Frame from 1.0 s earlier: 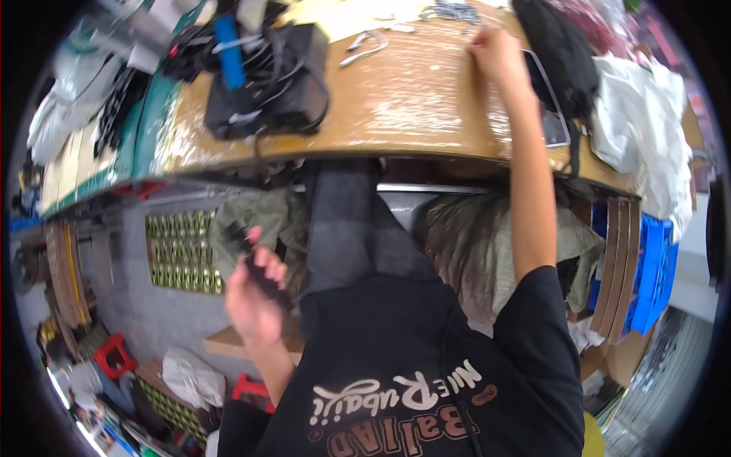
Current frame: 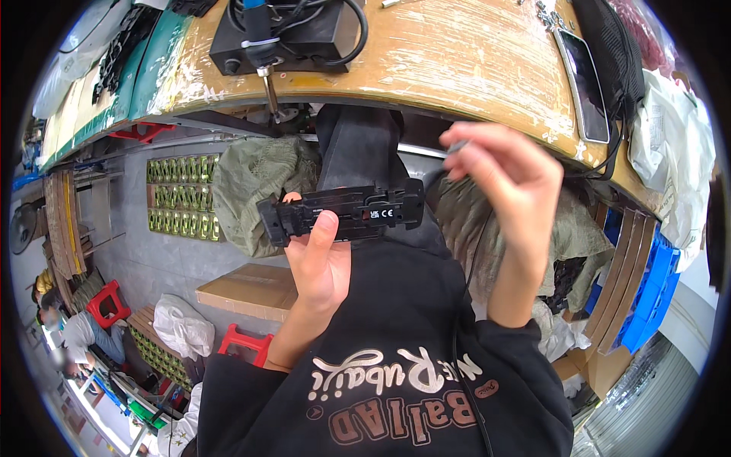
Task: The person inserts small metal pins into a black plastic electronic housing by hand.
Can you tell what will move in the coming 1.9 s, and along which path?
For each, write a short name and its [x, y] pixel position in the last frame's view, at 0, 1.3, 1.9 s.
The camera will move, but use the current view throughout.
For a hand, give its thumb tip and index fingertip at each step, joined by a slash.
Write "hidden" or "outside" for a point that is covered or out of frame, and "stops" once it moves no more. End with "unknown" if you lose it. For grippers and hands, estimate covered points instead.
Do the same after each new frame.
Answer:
black plastic housing: [343, 214] [365, 241] [365, 250]
small metal pin: [457, 147] [436, 202] [437, 210]
left hand: [319, 219]/[314, 186] [366, 264]/[326, 245] [362, 278]/[333, 247]
right hand: [472, 147]/[465, 127] [439, 211]/[449, 197] [436, 219]/[441, 201]

